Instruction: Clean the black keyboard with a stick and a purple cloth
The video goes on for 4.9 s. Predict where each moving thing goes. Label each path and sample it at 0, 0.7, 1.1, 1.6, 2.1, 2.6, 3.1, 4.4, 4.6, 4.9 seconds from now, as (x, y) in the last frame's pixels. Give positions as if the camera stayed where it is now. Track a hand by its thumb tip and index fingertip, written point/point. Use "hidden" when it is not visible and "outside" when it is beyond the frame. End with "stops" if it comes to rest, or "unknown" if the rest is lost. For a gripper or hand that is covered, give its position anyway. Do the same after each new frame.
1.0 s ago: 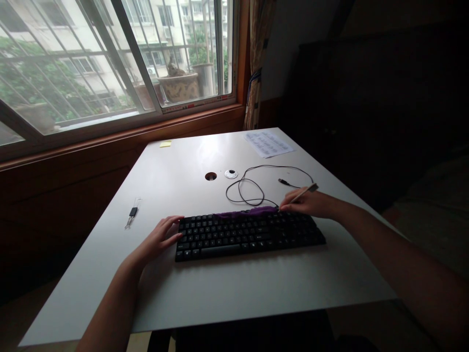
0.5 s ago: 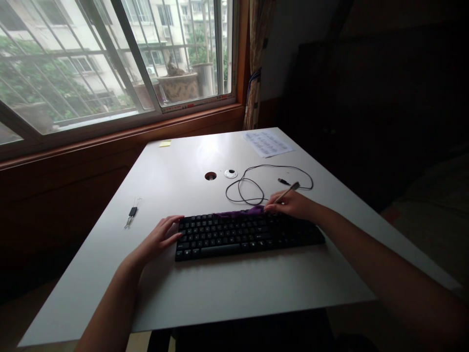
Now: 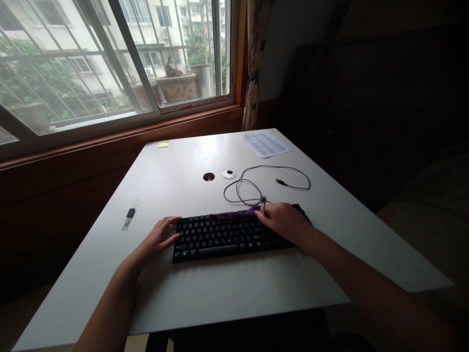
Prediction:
black keyboard: (246, 234) (246, 234) (246, 234) (246, 234) (246, 234) (246, 234) (248, 231) (240, 227) (240, 227) (236, 228)
white cleaning stick: (263, 205) (274, 218) (284, 218) (313, 198) (343, 179) (318, 211) (318, 216) (315, 217) (311, 217) (307, 218)
purple cloth: (239, 213) (238, 213) (241, 212) (267, 198) (311, 176) (292, 193) stops
left hand: (179, 234)/(182, 219) (181, 239)/(184, 219) (182, 240)/(186, 220) (182, 240)/(186, 220) (181, 239)/(182, 217) (178, 227)/(181, 222) (178, 222)/(180, 220) (170, 219)/(172, 216) stops
right hand: (257, 212)/(262, 220) (257, 211)/(255, 209) (263, 206)/(261, 208) (289, 188)/(289, 188) (319, 169)/(319, 164) (303, 202)/(300, 199) (305, 207)/(301, 203) (301, 209)/(297, 201) (297, 210)/(293, 202) (294, 212)/(288, 204)

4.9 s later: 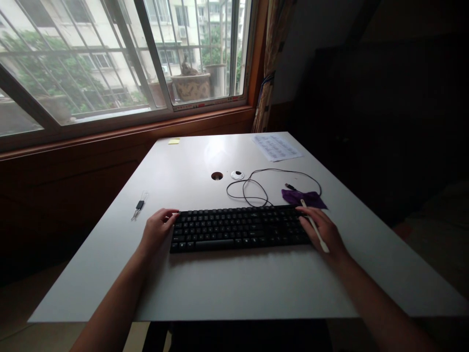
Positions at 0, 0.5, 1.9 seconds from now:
white cleaning stick: (314, 226) (314, 224) (306, 217)
left hand: (177, 214)/(179, 213) (180, 215)/(180, 212) (136, 208)/(135, 206)
right hand: (301, 218)/(296, 210) (306, 216)/(298, 203) (323, 211)/(317, 205)

